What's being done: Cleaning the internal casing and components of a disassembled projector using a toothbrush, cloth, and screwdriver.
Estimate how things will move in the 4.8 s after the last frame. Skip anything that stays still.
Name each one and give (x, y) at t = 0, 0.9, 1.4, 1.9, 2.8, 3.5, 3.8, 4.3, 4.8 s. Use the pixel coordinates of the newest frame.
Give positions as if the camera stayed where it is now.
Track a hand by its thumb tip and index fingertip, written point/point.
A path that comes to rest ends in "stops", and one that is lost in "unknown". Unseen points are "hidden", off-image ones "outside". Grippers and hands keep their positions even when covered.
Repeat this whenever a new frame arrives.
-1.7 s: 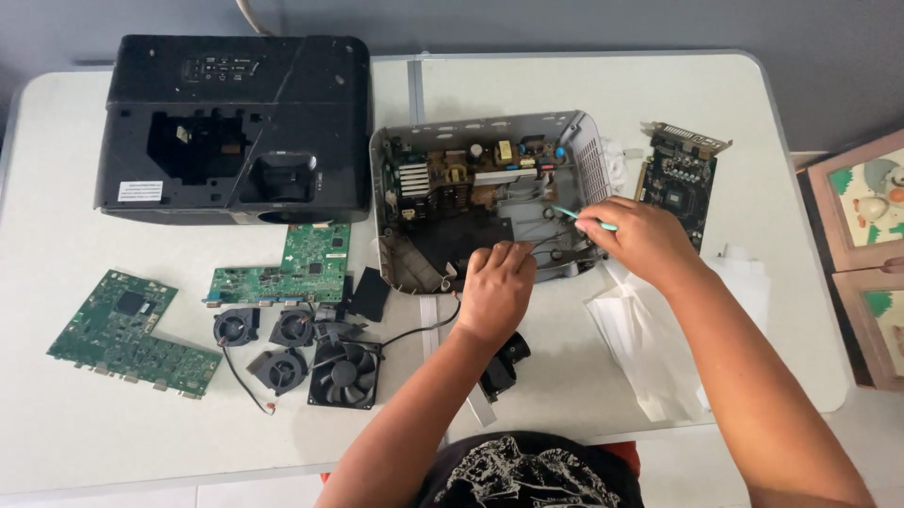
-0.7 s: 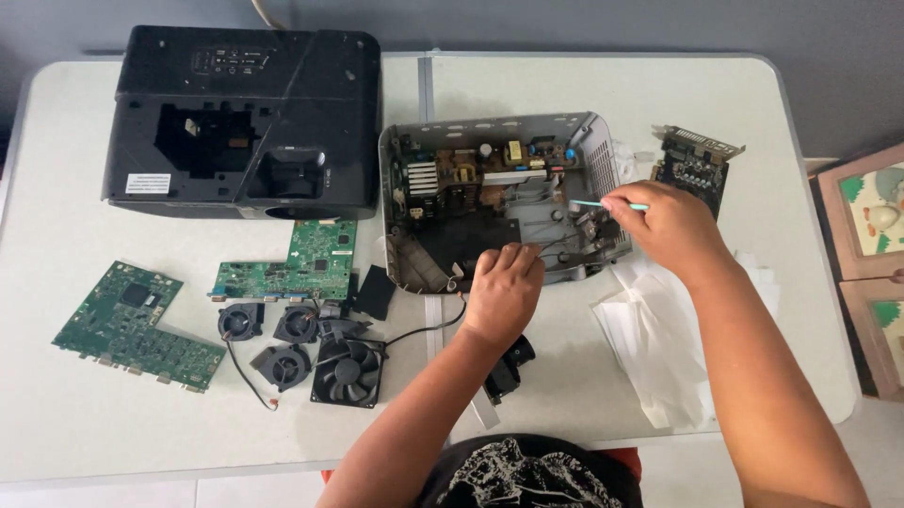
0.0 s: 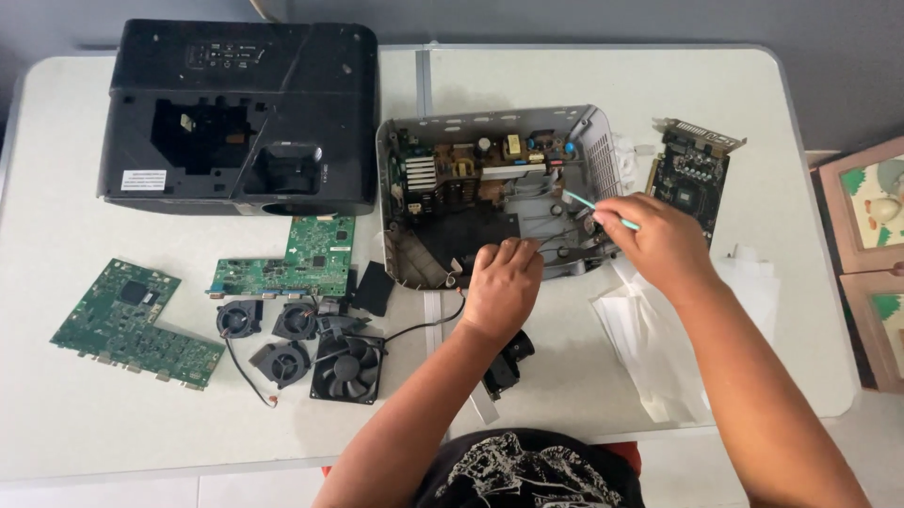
mint green toothbrush: (599, 209) (612, 215) (723, 344) (591, 394) (625, 378) stops
white tissue sheet: (749, 296) (749, 296) (749, 296) (749, 296) (749, 296) (731, 301) (730, 299) (777, 292) (855, 357)
pile of white tissues: (657, 346) (657, 346) (657, 346) (657, 346) (705, 337) (680, 347) stops
left hand: (534, 259)/(536, 263) (533, 260)/(537, 263) (531, 259)/(537, 260) (531, 269)/(538, 264) (533, 260)/(537, 262) (528, 263)/(534, 260) (548, 272)/(554, 263) (603, 325)/(611, 307) (661, 312)/(678, 317)
right hand: (598, 217)/(599, 206) (599, 219)/(598, 208) (702, 365)/(682, 348) (562, 409)/(563, 377) (643, 337)/(644, 313) (728, 270)/(730, 285) (716, 275)/(722, 271) (815, 276)/(816, 277) (772, 313)/(774, 306)

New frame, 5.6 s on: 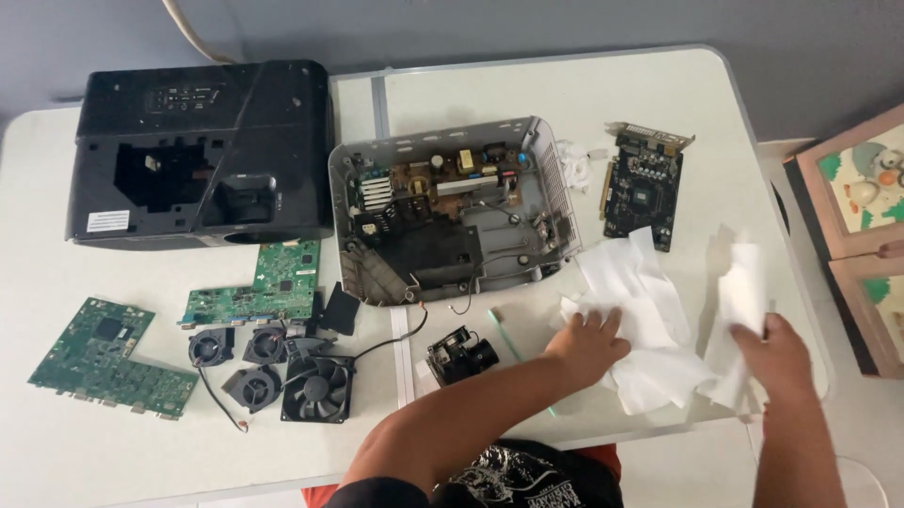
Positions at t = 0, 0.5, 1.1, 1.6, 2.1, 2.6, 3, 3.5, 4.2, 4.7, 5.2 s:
white tissue sheet: (739, 310) (639, 307) (595, 383) stops
pile of white tissues: (638, 325) (615, 320) stops
black graphics card: (643, 186) (643, 186) (646, 194) (705, 279) (623, 313) (615, 314) stops
red-handled screwdriver: hidden hidden (726, 161) (715, 221) (698, 312) (612, 283) (653, 204) (620, 198) (611, 201) (607, 198) (617, 202)
left hand: (600, 354)/(616, 342) (600, 389)/(596, 378) (517, 387)/(522, 373) (506, 357)/(511, 343) (551, 326)/(539, 280) (509, 297)/(514, 300) (506, 273)/(504, 248) (593, 215)/(610, 183) (591, 201)/(625, 186) (597, 190)/(614, 197) (606, 197)/(621, 191)
right hand: (736, 326)/(744, 341) (656, 266)/(664, 275) (662, 141)/(669, 147) (739, 223)/(758, 227) (595, 290)/(603, 282) (655, 287)/(694, 244) (648, 189)/(668, 174) (621, 204)/(618, 177) (619, 220)/(608, 182) (613, 222)/(598, 183) (624, 202)/(640, 187)

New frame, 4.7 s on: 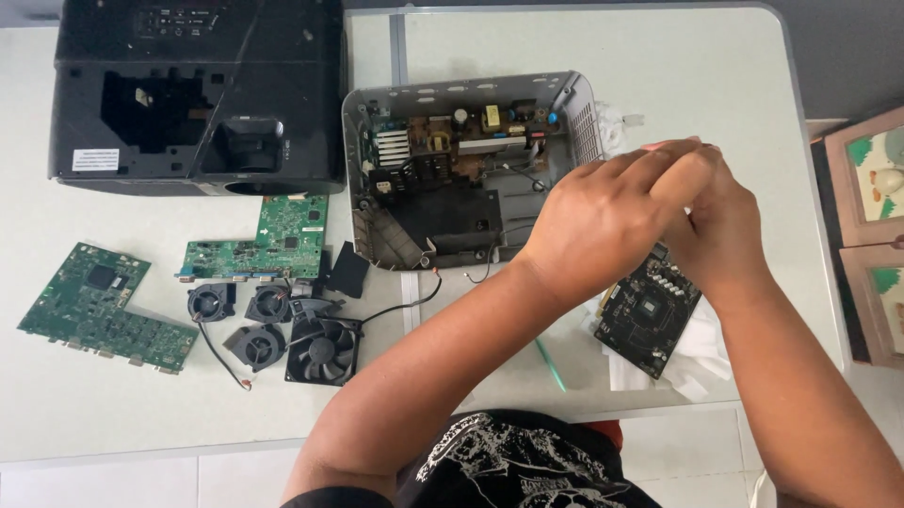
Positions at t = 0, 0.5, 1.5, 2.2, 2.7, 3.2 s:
red-handled screwdriver: (664, 174) (674, 180) (681, 180) (680, 183) (655, 183) (666, 184)
left hand: (660, 165)/(681, 174) (667, 173)/(690, 168) (699, 167)/(695, 161) (700, 169)/(716, 154) (483, 244)/(499, 239) (476, 240)/(495, 241)
right hand: (660, 201)/(649, 156) (676, 179)/(698, 163) (687, 185)/(678, 168) (692, 185)/(707, 172) (716, 173)/(693, 129) (667, 164)/(726, 176)

